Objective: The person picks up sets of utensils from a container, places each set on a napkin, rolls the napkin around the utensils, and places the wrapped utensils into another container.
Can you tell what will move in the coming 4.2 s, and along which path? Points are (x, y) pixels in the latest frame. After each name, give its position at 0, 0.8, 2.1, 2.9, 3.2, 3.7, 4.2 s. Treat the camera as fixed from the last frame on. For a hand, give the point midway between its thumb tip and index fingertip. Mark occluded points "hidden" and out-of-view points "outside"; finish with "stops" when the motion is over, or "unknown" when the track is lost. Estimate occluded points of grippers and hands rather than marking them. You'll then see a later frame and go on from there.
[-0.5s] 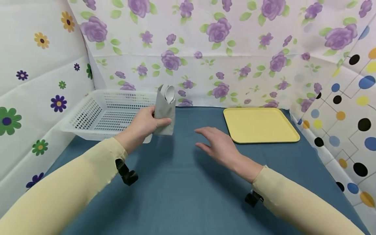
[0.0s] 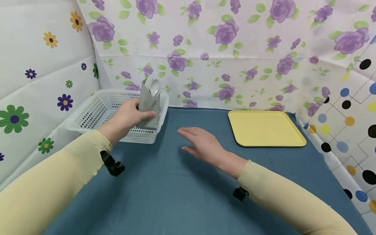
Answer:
gray napkin-wrapped utensil bundle: (150, 104) (133, 103) (136, 115) (138, 120) stops
left hand: (152, 110) (135, 108) (135, 124) (135, 128) stops
right hand: (178, 140) (159, 139) stops

